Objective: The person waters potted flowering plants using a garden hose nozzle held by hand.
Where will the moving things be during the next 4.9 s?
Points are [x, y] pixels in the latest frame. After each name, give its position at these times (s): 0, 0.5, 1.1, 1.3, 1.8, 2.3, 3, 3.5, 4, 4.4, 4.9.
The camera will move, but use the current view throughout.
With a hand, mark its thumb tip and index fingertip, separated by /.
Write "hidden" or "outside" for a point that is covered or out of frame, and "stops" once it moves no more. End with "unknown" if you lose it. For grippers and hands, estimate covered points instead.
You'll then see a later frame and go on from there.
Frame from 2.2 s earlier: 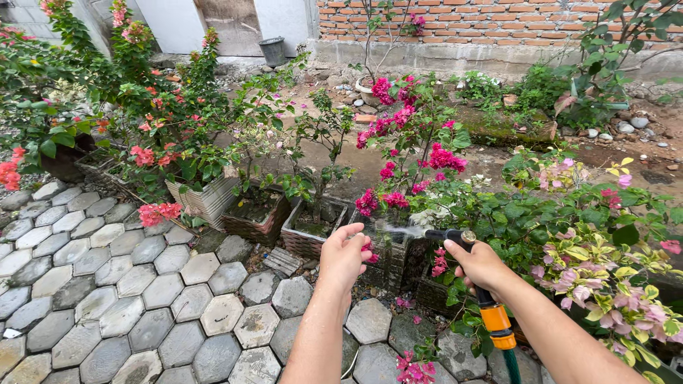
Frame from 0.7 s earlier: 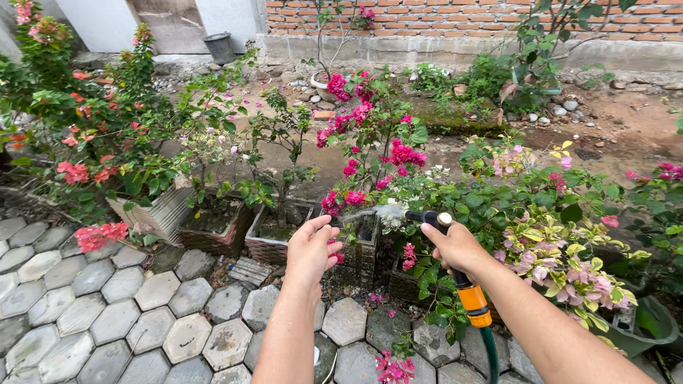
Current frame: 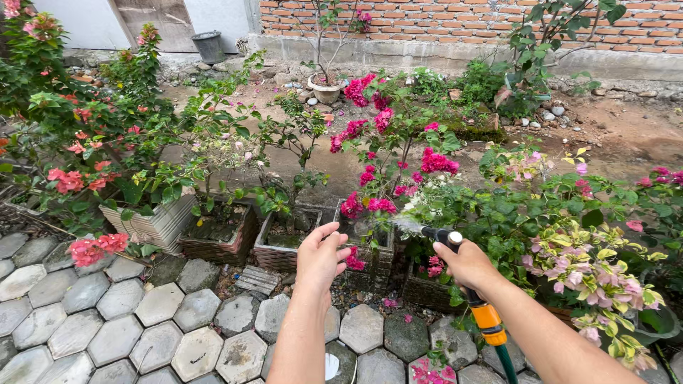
black and orange hose nozzle: [468, 284] [462, 293] [449, 304] [450, 311] [437, 289] [362, 236] [277, 237] [265, 221] [315, 243] [350, 244] [356, 242]
green garden hose: [507, 365] [499, 375] outside outside [479, 364] [424, 306] [321, 316] [266, 318] [323, 318] [360, 313] [364, 309]
left hand: [335, 235]/[337, 224] [327, 232]/[331, 221] [306, 234]/[312, 224] [306, 235]/[312, 226] [304, 223]/[308, 213] [269, 218]/[271, 209] [220, 200]/[227, 192] [211, 205]/[221, 198] [223, 208]/[232, 203] [246, 204]/[252, 198] [261, 204]/[266, 199]
right hand: [435, 247]/[447, 260] [428, 253]/[439, 267] [418, 263]/[429, 276] [420, 270]/[429, 281] [402, 258]/[418, 275] [323, 208]/[335, 217] [244, 202]/[257, 218] [252, 175]/[256, 196] [292, 206]/[300, 223] [327, 210]/[334, 229] [333, 209]/[343, 226]

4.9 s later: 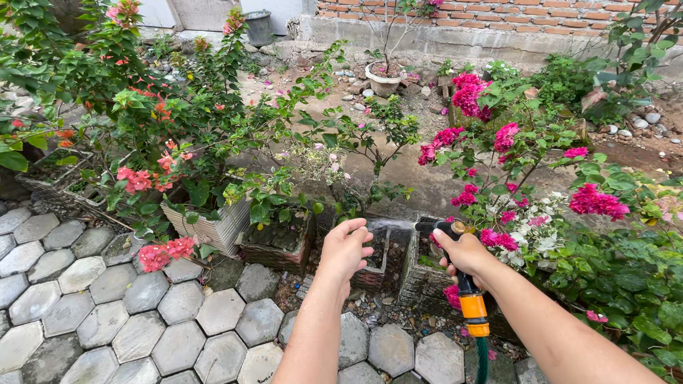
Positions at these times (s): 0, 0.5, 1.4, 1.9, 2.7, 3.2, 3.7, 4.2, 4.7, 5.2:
black and orange hose nozzle: [465, 275] [470, 282] [452, 287] [463, 285] [465, 290] [463, 289] [485, 276] [502, 273] [505, 268] [508, 274]
green garden hose: [482, 361] [493, 366] [483, 369] [482, 370] [485, 375] [497, 366] [516, 351] [533, 348] [537, 348] [543, 353]
left hand: [365, 230]/[365, 221] [362, 232]/[363, 224] [352, 236]/[353, 227] [356, 237]/[357, 228] [362, 239]/[362, 230] [362, 237]/[362, 228] [383, 234]/[380, 225] [405, 229]/[399, 221] [407, 233]/[403, 223] [385, 232]/[381, 223]
right hand: [435, 233]/[445, 254] [440, 242]/[449, 261] [418, 251]/[425, 263] [436, 246]/[445, 262] [437, 248]/[445, 264] [429, 255]/[436, 264] [453, 241]/[463, 255] [469, 239]/[478, 254] [471, 233]/[479, 247] [474, 240]/[479, 249]

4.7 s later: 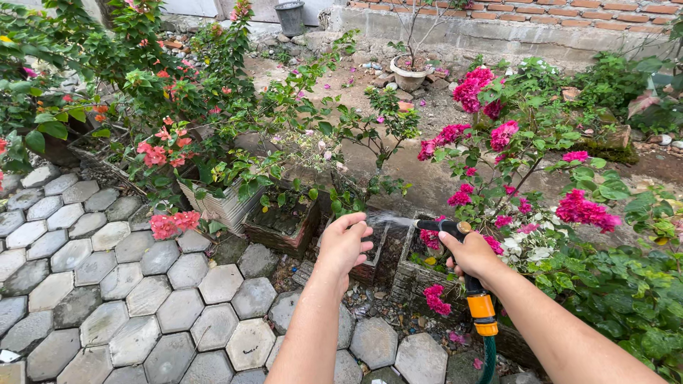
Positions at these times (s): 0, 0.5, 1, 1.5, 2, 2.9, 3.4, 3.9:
black and orange hose nozzle: [472, 275] [472, 281] [383, 245] [358, 249] [348, 250] [355, 249] stops
green garden hose: [490, 361] [493, 366] [414, 342] [387, 330] [374, 330] [377, 328] stops
left hand: [363, 225]/[365, 217] [340, 222]/[342, 214] [253, 204]/[259, 195] [221, 202]/[229, 194] [225, 202]/[233, 194] stops
right hand: [441, 235]/[450, 251] [442, 243]/[448, 253] [341, 216]/[353, 219] [325, 218]/[339, 220] [314, 220]/[328, 222] [322, 218]/[337, 225] [324, 219]/[339, 226] [321, 222]/[332, 227]

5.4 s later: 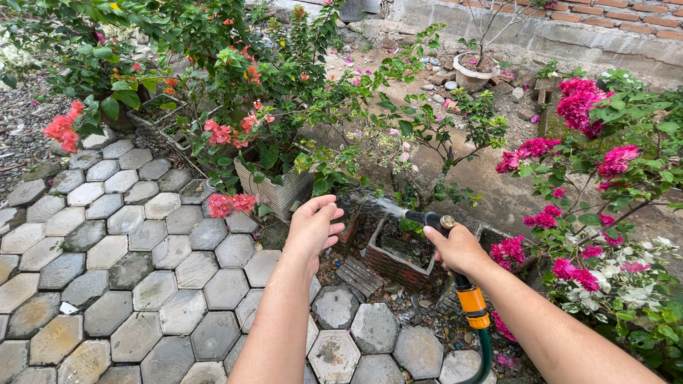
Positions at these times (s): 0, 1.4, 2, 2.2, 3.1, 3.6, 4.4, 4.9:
black and orange hose nozzle: [460, 269] [459, 273] [460, 274] [458, 271] [363, 212] [341, 187] [332, 150] [301, 139]
green garden hose: [487, 361] [482, 364] [486, 365] [485, 360] [401, 287] [379, 267] [374, 233] [354, 232]
left hand: [332, 206]/[334, 198] [331, 208]/[332, 198] [328, 209]/[330, 200] [321, 210]/[323, 201] [242, 185]/[247, 176] [251, 180]/[253, 173] [326, 146]/[343, 154] [297, 133]/[312, 144]
right hand: [426, 229]/[439, 241] [429, 235]/[439, 242] [427, 237]/[438, 245] [425, 233]/[437, 243] [327, 178]/[341, 181] [304, 155]/[316, 165] [310, 116]/[315, 140] [334, 160]/[327, 168]

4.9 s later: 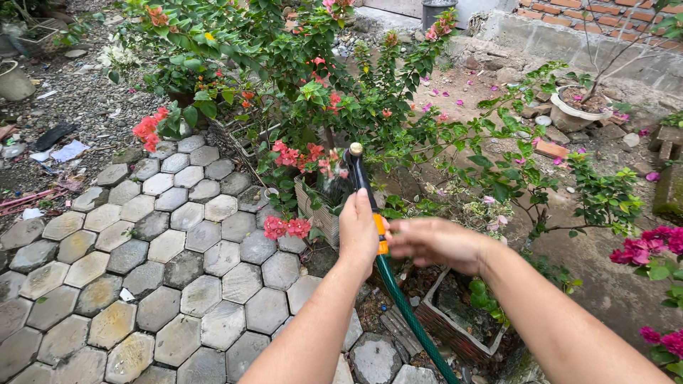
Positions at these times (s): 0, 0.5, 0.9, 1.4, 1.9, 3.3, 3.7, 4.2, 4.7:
black and orange hose nozzle: [365, 194] [334, 132] [277, 131] [211, 124] [209, 113] [208, 97] [241, 140] [278, 163] [323, 207]
green garden hose: [411, 320] [403, 280] [331, 238] [250, 208] [226, 192] [188, 171] [181, 203] [205, 220] [264, 281]
left hand: [362, 189]/[377, 200] [327, 125]/[342, 141] [268, 117]/[275, 140] [203, 114]/[212, 135] [203, 104]/[208, 124] [204, 88]/[209, 105] [238, 133]/[240, 149] [271, 155]/[275, 173] [256, 139]/[269, 143]
right hand: [400, 227]/[389, 226] [437, 321]/[458, 337] [413, 200]/[432, 218] [309, 140]/[332, 147] [279, 138]/[298, 146] [250, 186]/[257, 183] [290, 167]/[302, 173] [296, 141]/[290, 157] [327, 180]/[333, 188]

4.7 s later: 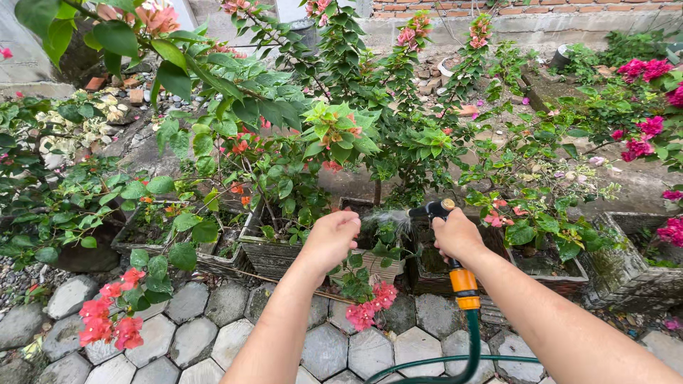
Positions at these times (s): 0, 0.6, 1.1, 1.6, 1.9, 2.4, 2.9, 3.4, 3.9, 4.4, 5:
black and orange hose nozzle: [454, 251] [471, 270] [479, 276] [470, 265] [467, 262] [458, 258] [455, 261] [460, 269] [388, 244] [394, 243] [394, 245]
green garden hose: [467, 368] [483, 367] [505, 370] [484, 363] [480, 362] [470, 358] [470, 360] [489, 360] [426, 341] [439, 341] [440, 342]
left hand: [357, 224]/[359, 220] [352, 235]/[355, 227] [358, 236]/[361, 227] [353, 234]/[356, 226] [347, 236]/[350, 229] [344, 242]/[348, 234] [345, 245]/[348, 238] [330, 244]/[333, 236] [250, 234]/[253, 225] [247, 245]/[251, 235] [253, 249]/[257, 240]
right hand: [437, 222]/[444, 227] [451, 241]/[465, 244] [458, 246]/[475, 247] [450, 232]/[469, 230] [447, 230]/[465, 227] [437, 225]/[455, 223] [432, 231]/[449, 229] [435, 239]/[453, 236] [357, 220]/[374, 206] [362, 219]/[380, 204] [361, 224]/[379, 211]

